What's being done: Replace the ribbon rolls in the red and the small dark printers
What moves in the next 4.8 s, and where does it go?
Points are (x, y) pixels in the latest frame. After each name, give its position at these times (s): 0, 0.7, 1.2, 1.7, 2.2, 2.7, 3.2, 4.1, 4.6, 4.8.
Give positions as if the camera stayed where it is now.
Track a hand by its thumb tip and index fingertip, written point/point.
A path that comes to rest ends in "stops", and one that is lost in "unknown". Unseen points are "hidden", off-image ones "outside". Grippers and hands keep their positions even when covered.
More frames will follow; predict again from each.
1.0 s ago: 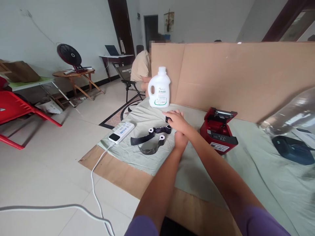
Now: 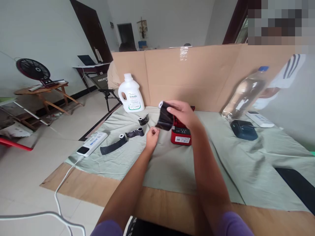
black ribbon roll: (143, 121) (143, 121) (143, 121) (143, 121) (143, 121) (144, 119) (128, 126) (128, 129) stops
black ribbon roll: (166, 111) (183, 125) (183, 130) hidden hidden hidden hidden hidden hidden hidden
left hand: (159, 129)/(157, 132) (181, 143)/(183, 134) (177, 139)/(183, 134) (177, 140)/(183, 135) (173, 133)/(172, 123) (142, 122)/(142, 118) (127, 129)/(127, 127) (153, 117)/(151, 116) (175, 124)/(174, 124) (175, 124)/(174, 124)
right hand: (167, 110)/(161, 103) (184, 124)/(179, 122) (195, 105)/(194, 108) (191, 123)/(190, 113) (193, 125)/(193, 115) stops

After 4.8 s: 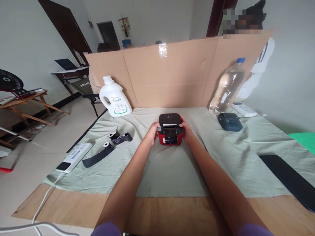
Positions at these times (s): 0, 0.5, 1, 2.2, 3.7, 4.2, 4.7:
red printer with black lid: (170, 130) (170, 130) (170, 130) (170, 130) (121, 118) stops
left hand: (161, 126)/(161, 125) (161, 125)/(160, 125) (162, 126)/(161, 124) (159, 125)/(162, 123) (111, 113)/(114, 113) (118, 130)/(115, 131) (114, 134)/(111, 133)
right hand: (180, 126)/(177, 114) (180, 124)/(178, 115) (179, 125)/(178, 115) (182, 130)/(179, 124) (125, 124)/(128, 114) (180, 138)/(177, 135) (180, 141)/(176, 136)

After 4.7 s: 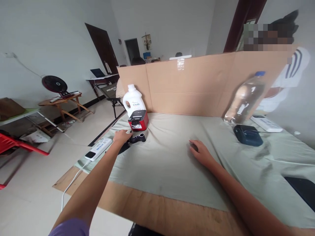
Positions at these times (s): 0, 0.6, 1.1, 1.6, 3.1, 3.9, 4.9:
small dark printer: (248, 135) (248, 135) (223, 135) (200, 136) (181, 140) stops
left hand: (132, 134)/(129, 133) (187, 164)/(188, 153) unknown
right hand: (191, 148)/(188, 142) (250, 144)/(270, 144) unknown

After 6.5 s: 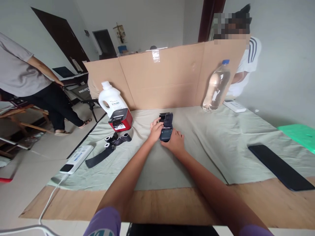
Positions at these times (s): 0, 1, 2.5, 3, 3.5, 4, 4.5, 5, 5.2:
black ribbon roll: (126, 138) (126, 138) (126, 138) (124, 134) (166, 126) (166, 127) (166, 126) (166, 128) hidden
black ribbon roll: (167, 121) (162, 122) (122, 149) stops
left hand: (162, 124)/(165, 125) (162, 124)/(163, 120) (120, 133)/(121, 128) (127, 134)/(128, 131) (164, 122)/(163, 121) (162, 124)/(161, 123) (162, 125)/(162, 122) (163, 129)/(165, 125) (165, 136)/(168, 131)
right hand: (163, 141)/(171, 131) (163, 141)/(171, 130) (162, 140)/(171, 131) (162, 141)/(171, 131) (175, 126)/(173, 122) (169, 124)/(167, 122) (168, 125)/(167, 122) (169, 125)/(171, 121) (168, 121)/(171, 114)

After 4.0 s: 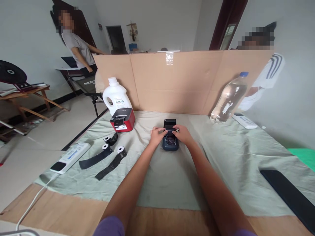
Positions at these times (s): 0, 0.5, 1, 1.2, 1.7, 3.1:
left hand: (167, 131)/(165, 129) (166, 131)/(167, 128) (167, 136)/(170, 132) (169, 144)/(173, 139) (168, 142)/(171, 141) (174, 150)/(166, 128)
right hand: (174, 131)/(172, 129) (173, 132)/(172, 129) (174, 132)/(176, 128) (173, 127)/(176, 121) (174, 133)/(173, 129) (172, 149)/(177, 130)

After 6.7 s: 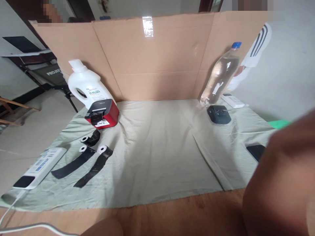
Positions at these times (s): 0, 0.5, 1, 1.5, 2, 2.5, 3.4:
small dark printer: (219, 115) (217, 113) (183, 115) (151, 125) (150, 128) (151, 131) (150, 131)

